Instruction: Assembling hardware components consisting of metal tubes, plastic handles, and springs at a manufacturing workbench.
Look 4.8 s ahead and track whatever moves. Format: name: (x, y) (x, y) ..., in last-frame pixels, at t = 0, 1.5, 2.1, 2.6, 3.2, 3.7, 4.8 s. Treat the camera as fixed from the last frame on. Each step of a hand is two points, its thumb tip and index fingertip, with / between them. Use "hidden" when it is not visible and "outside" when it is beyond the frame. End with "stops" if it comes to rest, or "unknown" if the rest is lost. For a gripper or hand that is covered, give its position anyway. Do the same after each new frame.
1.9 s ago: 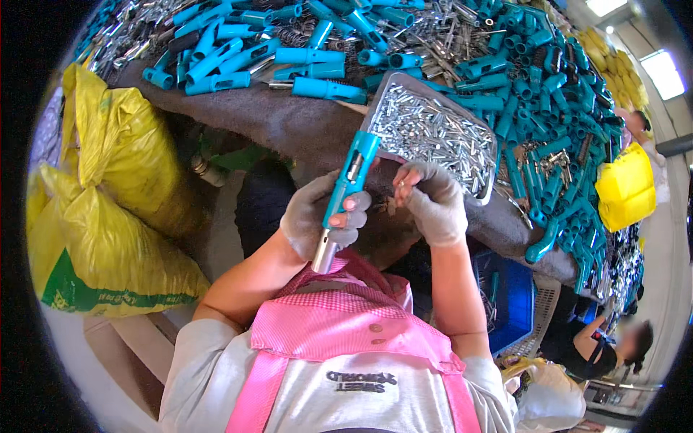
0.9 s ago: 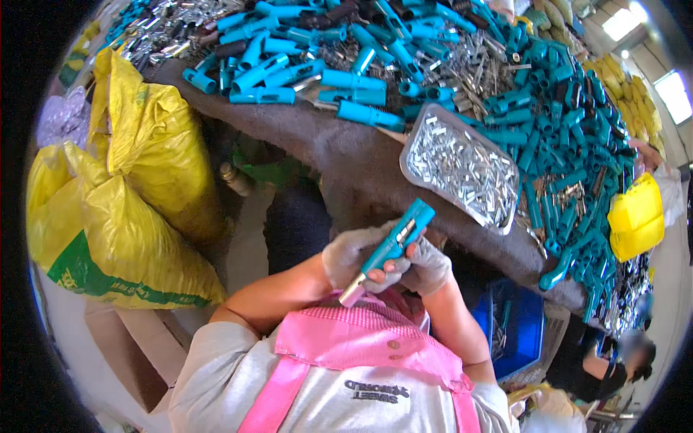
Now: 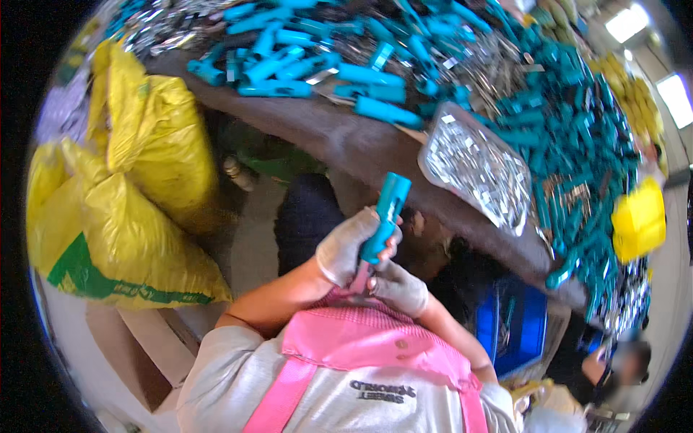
teal housing with metal barrel: (384, 220) (366, 235) (395, 254) (411, 244) (385, 219) (365, 199) (356, 151)
black ribbed grip sleeve: hidden (404, 231) (435, 255) (502, 260) (439, 260) (381, 186) (369, 135)
left hand: (371, 211)/(394, 220) (376, 252)/(370, 223) (406, 272)/(403, 242) (408, 261)/(410, 236) (421, 276)/(445, 235) (385, 210)/(369, 176) (378, 151)/(355, 132)
right hand: (372, 277)/(362, 270) (421, 251)/(423, 196) (449, 269)/(446, 240) (518, 269)/(507, 226) (452, 257)/(447, 244) (437, 90)/(437, 76) (404, 115)/(396, 100)

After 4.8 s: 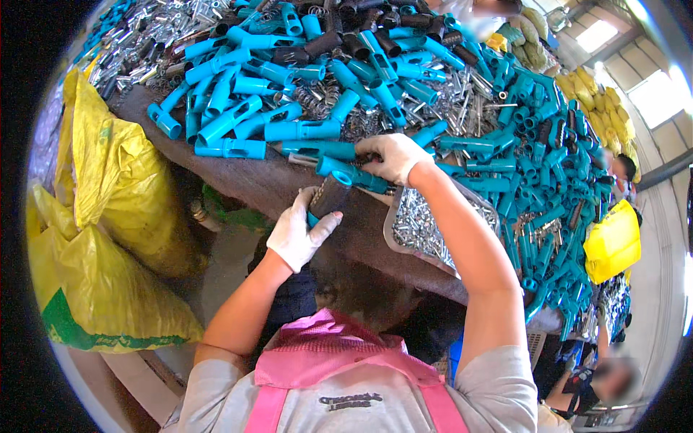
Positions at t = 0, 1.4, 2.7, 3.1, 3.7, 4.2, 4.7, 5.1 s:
teal housing with metal barrel: (317, 214) (379, 299) hidden hidden hidden hidden (339, 283) (375, 243)
black ribbed grip sleeve: (330, 196) (389, 292) (360, 360) (366, 325) (378, 333) (364, 314) (398, 318) (388, 286)
teal pistol-grip handle: (537, 300) (531, 308) (415, 371) (427, 330) (452, 354) (443, 328) (443, 352) (406, 329)
left hand: (339, 216)/(316, 192) (391, 310)/(390, 290) (347, 378)/(355, 364) (357, 341)/(362, 318) (372, 347)/(377, 323) (362, 333)/(365, 306) (379, 295)/(396, 300) (370, 230)/(393, 222)
right hand: (367, 168)/(358, 151) (535, 297)/(546, 306) (415, 366)/(411, 361) (467, 355)/(461, 323) (485, 363)/(475, 339) (482, 358)/(471, 325) (460, 337)/(421, 342) (445, 328)/(444, 296)

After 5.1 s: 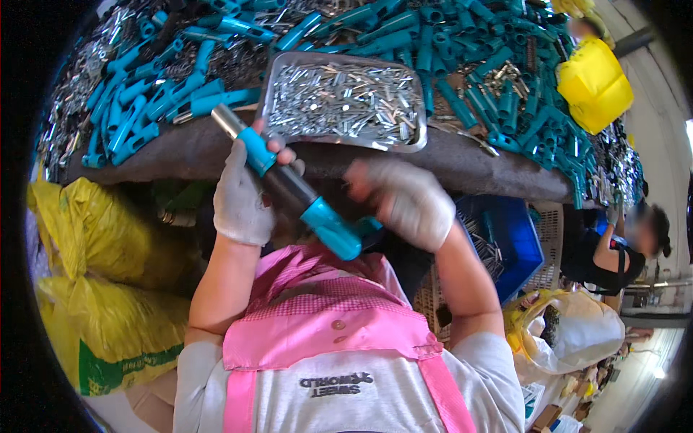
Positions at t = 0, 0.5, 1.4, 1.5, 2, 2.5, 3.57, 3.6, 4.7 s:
teal housing with metal barrel: (253, 148) (315, 218) (306, 235) (308, 231) (303, 245) (300, 254) (298, 254) (298, 254) (308, 247)
black ribbed grip sleeve: (290, 188) hidden hidden hidden hidden hidden hidden hidden (233, 246)
teal pistol-grip handle: (338, 233) (283, 274) (255, 262) (252, 261) (238, 255) (222, 256) (214, 256) (216, 259) (195, 234)
pointed metal nozzle: hidden hidden (466, 75) (432, 103) (354, 225) (360, 241) (363, 246) (360, 249) (372, 241)
left hand: (237, 138)/(266, 121) (313, 212)/(323, 201) (311, 237)/(321, 226) (318, 239)/(327, 223) (317, 256)/(323, 230) (316, 263)/(318, 236) (310, 266)/(317, 242) (310, 267)/(318, 243) (311, 257)/(310, 236)
right hand: (372, 214)/(358, 176) (452, 80)/(465, 85) (476, 68)/(470, 62) (437, 107)/(431, 96) (368, 233)/(347, 223) (377, 245)/(351, 244) (370, 251)/(353, 234) (370, 253)/(350, 239) (370, 241)/(360, 231)

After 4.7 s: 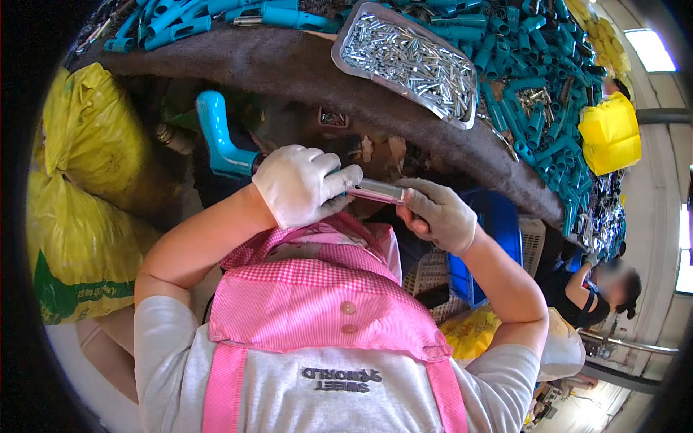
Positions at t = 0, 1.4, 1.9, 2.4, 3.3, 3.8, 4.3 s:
teal housing with metal barrel: (344, 185) (340, 200) (350, 196) (347, 204) (312, 165) hidden hidden
black ribbed grip sleeve: (260, 165) (255, 176) (263, 165) (265, 139) (338, 188) hidden hidden
teal pistol-grip handle: (219, 141) (219, 154) (216, 132) (215, 89) (374, 217) (351, 237) (313, 193)
pointed metal nozzle: (405, 197) hidden hidden (382, 229) (275, 136) hidden hidden
left hand: (344, 197)/(351, 174) (338, 211)/(345, 194) (338, 205)/(351, 189) (334, 198)/(350, 190) (297, 147)/(303, 149) (323, 232)/(323, 229) (320, 171)/(317, 171)
right hand: (405, 195)/(393, 185) (371, 223)/(384, 208) (367, 213)/(379, 204) (369, 213)/(370, 225) (359, 235)/(369, 209) (343, 240)/(352, 217) (317, 200)/(325, 193)

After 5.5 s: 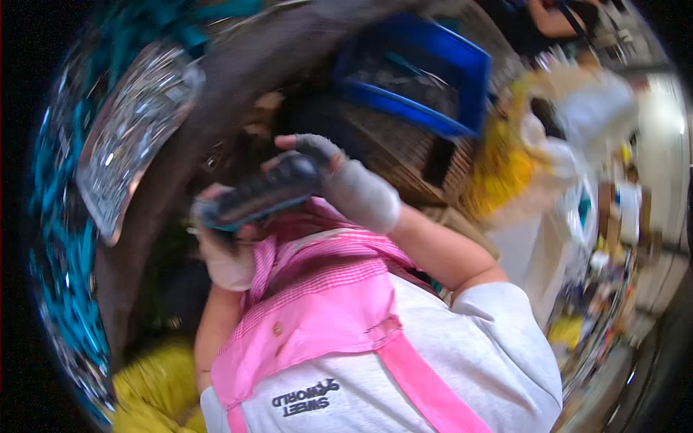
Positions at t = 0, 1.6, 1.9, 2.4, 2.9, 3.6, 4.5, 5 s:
slotted metal tube: hidden hidden hidden hidden hidden hidden (116, 206) (156, 208)
metal plunger rod: hidden hidden hidden hidden hidden outside (138, 192) (197, 255)
left hand: (258, 224)/(219, 191) (333, 181)/(332, 174) (304, 199)/(305, 173) (133, 215)/(94, 206) (86, 209)/(74, 199) (110, 96)/(111, 95) (98, 209)/(98, 209) (146, 201)/(157, 177)
right hand: (307, 172)/(282, 154) (398, 240)/(400, 231) (430, 257)/(426, 255) (183, 47)/(184, 44) (94, 77)/(96, 75) outside (157, 194)/(135, 186) (159, 144)/(155, 147)

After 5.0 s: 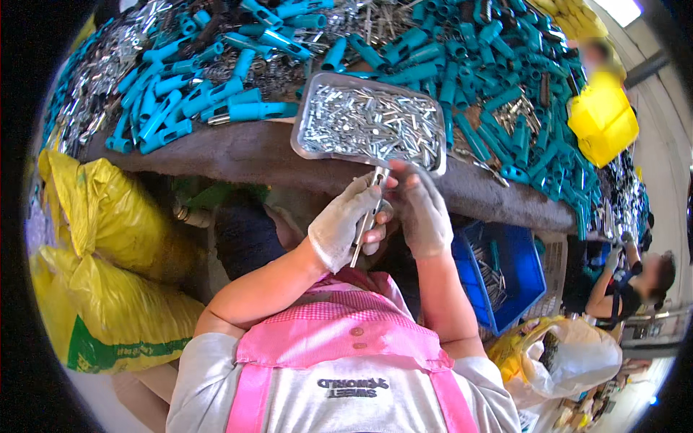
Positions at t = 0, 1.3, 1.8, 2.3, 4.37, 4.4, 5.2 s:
slotted metal tube: (374, 195) (385, 237) (390, 240) (404, 243) (381, 245) (380, 244) (359, 212)
metal plunger rod: (360, 244) (364, 258) (367, 260) (368, 260) (355, 262) (354, 262) (331, 242)
long thin metal pin: hidden hidden (496, 242) (461, 248) hidden hidden hidden
left hand: (378, 186)/(393, 185) (379, 237)/(382, 235) (381, 240)/(388, 237) (391, 241)/(397, 239) (369, 244)/(381, 243) (369, 243)/(380, 242) (342, 220)/(350, 210)
right hand: (414, 177)/(397, 166) (455, 250)/(457, 250) (485, 248)/(485, 246) (479, 262)/(477, 252) (393, 244)/(393, 229) (392, 242)/(393, 228) (457, 144)/(470, 134)

